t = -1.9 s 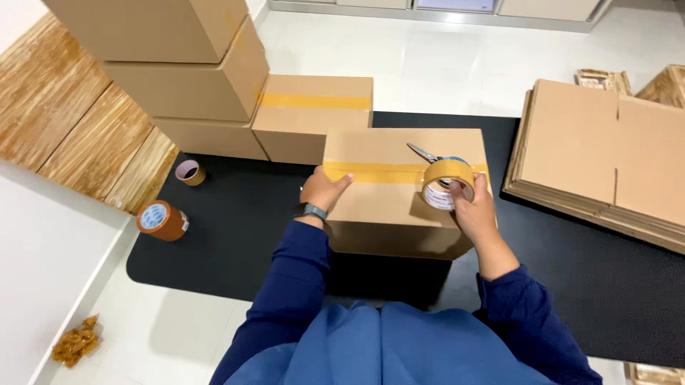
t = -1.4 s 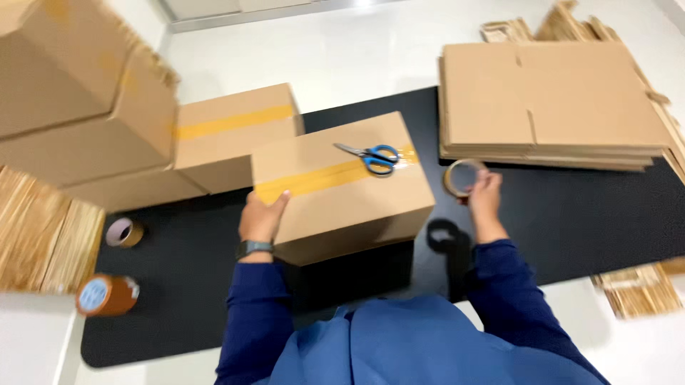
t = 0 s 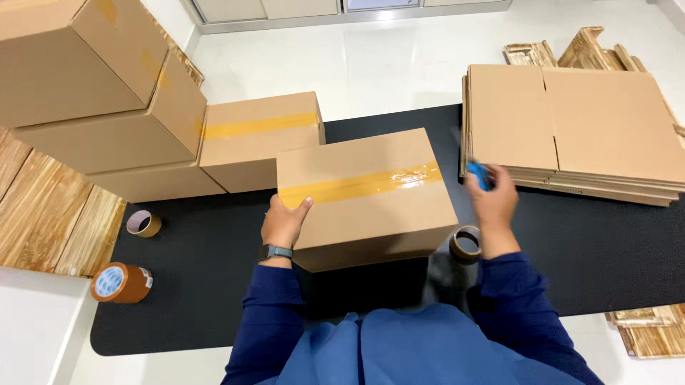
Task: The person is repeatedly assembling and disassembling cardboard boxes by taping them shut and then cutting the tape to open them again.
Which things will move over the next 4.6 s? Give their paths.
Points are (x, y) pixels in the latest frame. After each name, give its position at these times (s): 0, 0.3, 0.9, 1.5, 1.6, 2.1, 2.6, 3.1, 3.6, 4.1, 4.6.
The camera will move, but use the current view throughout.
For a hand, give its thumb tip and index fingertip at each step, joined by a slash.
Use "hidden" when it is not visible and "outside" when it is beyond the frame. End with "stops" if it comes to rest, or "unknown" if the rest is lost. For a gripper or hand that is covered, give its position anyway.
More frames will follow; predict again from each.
cardboard box: (365, 198) (365, 198) (363, 201) (398, 188) (405, 172) (414, 135) (380, 186) (387, 209) (386, 213) (388, 214) (391, 216)
blue-handled scissors: (476, 171) (474, 234) (469, 257) stops
left hand: (310, 198)/(287, 199) (311, 198)/(290, 199) (282, 186)/(287, 188) (319, 230)/(302, 204) (326, 231)/(307, 204) (331, 238)/(312, 218) (272, 225)/(303, 210) (298, 240)/(310, 241) (289, 232)/(296, 212) (313, 252)/(310, 216) (317, 246)/(312, 220)
right hand: (457, 181)/(477, 168) (466, 239)/(487, 235) (434, 157)/(433, 163) (482, 182)/(488, 162) (493, 188)/(498, 167) (553, 181)/(507, 167) (461, 229)/(458, 199) (454, 239)/(455, 214) (489, 191)/(479, 182) (435, 219)/(428, 195) (490, 203)/(464, 197)

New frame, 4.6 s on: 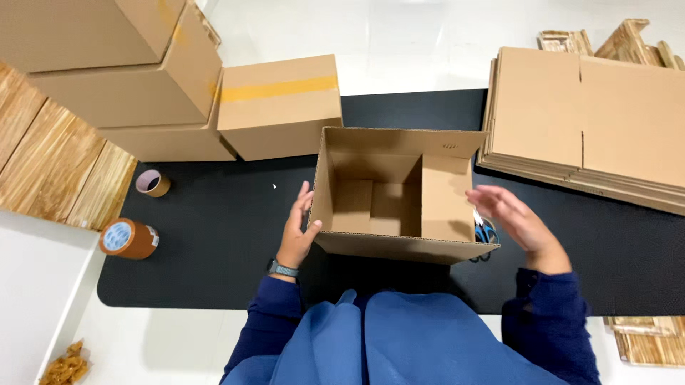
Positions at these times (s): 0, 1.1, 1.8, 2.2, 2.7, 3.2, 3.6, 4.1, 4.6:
cardboard box: (400, 196) (397, 187) (392, 189) (385, 191) stops
blue-handled scissors: (483, 228) (483, 228) (483, 228) (483, 228) (483, 228) (488, 212) (489, 219) (499, 204) (392, 184)
left hand: (322, 220)/(319, 193) (346, 231)/(321, 199) (333, 221)/(306, 202) (330, 219)/(304, 201) (347, 209)/(339, 186) (395, 213)/(385, 189) (394, 214)/(385, 190) (394, 214)/(383, 190) (373, 212)/(382, 187)
right hand: (505, 192)/(477, 184) (464, 209)/(471, 195) (451, 192)/(482, 156) (417, 157)/(418, 129) (408, 204)/(413, 188) (464, 218)/(464, 207) (462, 241)/(492, 223) (473, 220)/(505, 212) (383, 206)/(391, 191)

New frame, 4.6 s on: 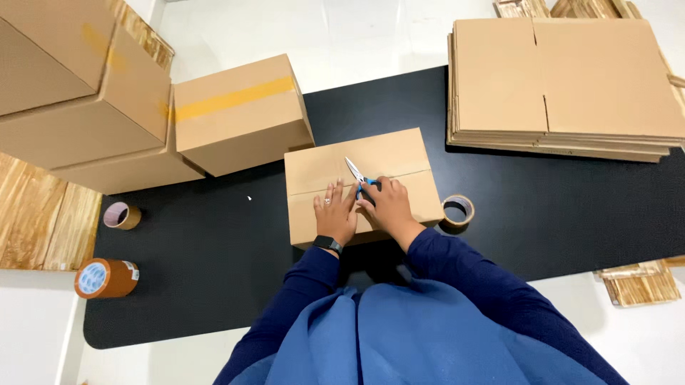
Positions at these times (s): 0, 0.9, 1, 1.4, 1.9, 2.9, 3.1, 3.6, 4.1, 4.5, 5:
yellow-brown packing tape roll: (457, 212) (462, 185) (459, 163) (362, 175) (366, 164) (359, 167) (361, 170) (362, 172) (362, 174) (363, 171) (331, 183)
blue-handled scissors: (362, 181) (366, 185) (366, 185) (359, 192) (346, 191) (311, 174) stops
left hand: (350, 210)/(355, 183) (352, 214)/(361, 185) (351, 214)/(360, 185) (358, 208)/(355, 191) (358, 205)/(353, 187) (342, 200)/(335, 179) (340, 187)/(327, 164) (346, 172)/(347, 164) (336, 186)/(330, 181) (333, 200)/(318, 188) (297, 197)/(281, 184)
right hand: (360, 202)/(365, 185) (458, 206)/(461, 201) (458, 187)/(463, 182) (376, 196)/(374, 193) (375, 186)/(376, 182) (363, 189)/(365, 180) (362, 188)/(370, 183) (364, 189)/(373, 186) (364, 191)/(373, 188) (358, 199)/(371, 190) (330, 203)/(334, 197)

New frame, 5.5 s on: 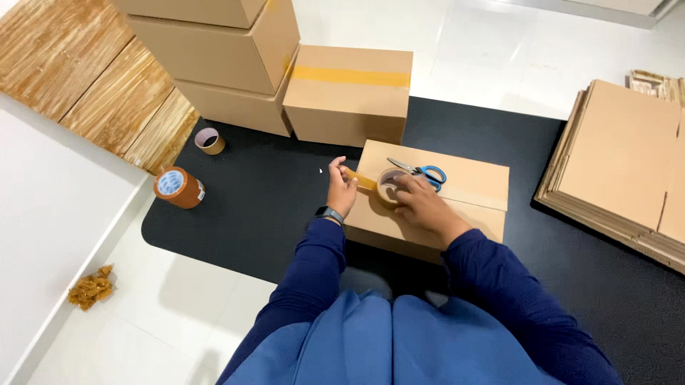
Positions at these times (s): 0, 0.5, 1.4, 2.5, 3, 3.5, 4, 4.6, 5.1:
cardboard box: (428, 201) (428, 201) (428, 201) (428, 201) (428, 201) (428, 201) (457, 218) (457, 225) (459, 225)
yellow-brown packing tape roll: (394, 187) (404, 189) (407, 179) (405, 180) (406, 181) (415, 181) (441, 201) (460, 215) (489, 228)
left hand: (353, 179)/(344, 159) (357, 181)/(354, 162) (356, 178)/(350, 154) (368, 178)/(359, 160) (386, 186)/(380, 170) (387, 185)/(380, 168) (385, 190)/(386, 171) (399, 190)/(389, 172) unknown
right hand: (395, 213)/(396, 201) (393, 209)/(407, 203) (390, 176)/(405, 175) (394, 175)/(407, 174) (391, 174)/(410, 172) (417, 190)/(419, 162) (439, 207)/(438, 177) (463, 234)/(468, 196) (474, 240)/(483, 210)

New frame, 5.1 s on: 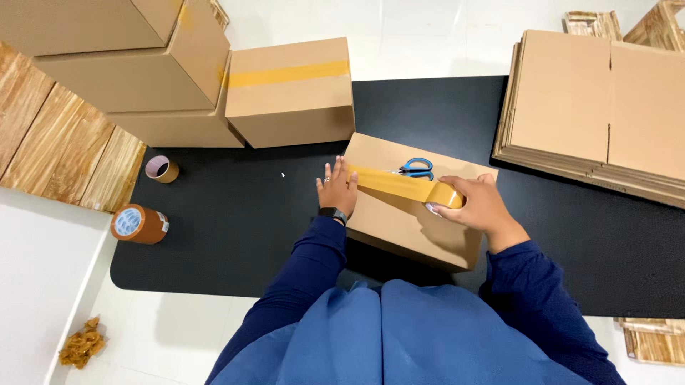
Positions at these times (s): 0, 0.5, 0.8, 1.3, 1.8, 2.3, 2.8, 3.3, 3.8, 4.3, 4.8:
cardboard box: (415, 201) (414, 202) (415, 202) (415, 202) (415, 202) (415, 201) (417, 199) (437, 195) stops
yellow-brown packing tape roll: (445, 197) (454, 202) (453, 202) (454, 203) (457, 204) (464, 198) (502, 214) (520, 225) (509, 229) (507, 226) (497, 229)
blue-handled scissors: (408, 170) (408, 170) (408, 170) (420, 167) (429, 156) stops
right hand: (433, 212)/(437, 180) (461, 217)/(474, 199) (457, 218)/(470, 199) (461, 218)/(470, 199) (460, 220)/(470, 198) (469, 211)/(476, 184) (497, 223)/(490, 197) (518, 233)/(513, 219) (506, 238)/(504, 226) (507, 237)/(504, 221) (497, 237)/(498, 227)

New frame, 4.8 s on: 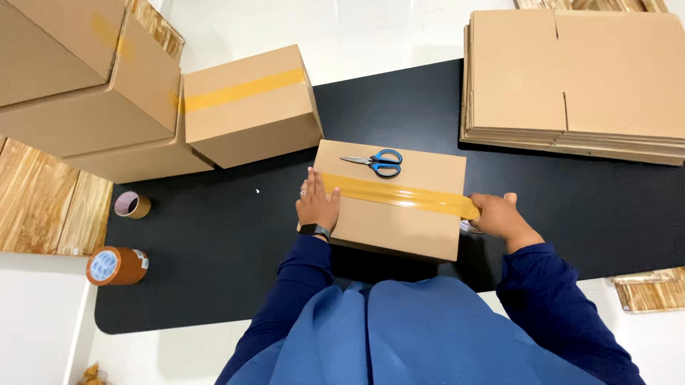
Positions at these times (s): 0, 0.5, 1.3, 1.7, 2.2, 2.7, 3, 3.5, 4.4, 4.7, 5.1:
cardboard box: (386, 200) (386, 200) (386, 200) (345, 199) (350, 200) stops
yellow-brown packing tape roll: (472, 213) (442, 201) (434, 199) (435, 200) (437, 198) (448, 201) hidden hidden (465, 198) stops
blue-handled scissors: (376, 163) (376, 163) (376, 163) (376, 163) (376, 163) (376, 163) (376, 163) (341, 155) (495, 256) (487, 256) (485, 254)
left hand: (336, 190)/(316, 171) (311, 185)/(288, 175) (421, 215)/(410, 184) (316, 215)/(306, 193) (438, 218)/(442, 188) (441, 211)/(439, 190) (432, 192)/(430, 177) (423, 187)/(419, 171) (454, 207)/(449, 185) (454, 208)/(449, 185) (449, 210)/(447, 186)
right hand: (474, 221)/(473, 211) (443, 205)/(437, 192) (436, 202)/(433, 189) (437, 206)/(429, 188) (430, 210)/(431, 190) (450, 209)/(456, 189) (405, 165)/(399, 149) (367, 170)/(362, 158) (477, 246)/(454, 241) (462, 240)/(446, 239) (462, 234)/(445, 236)

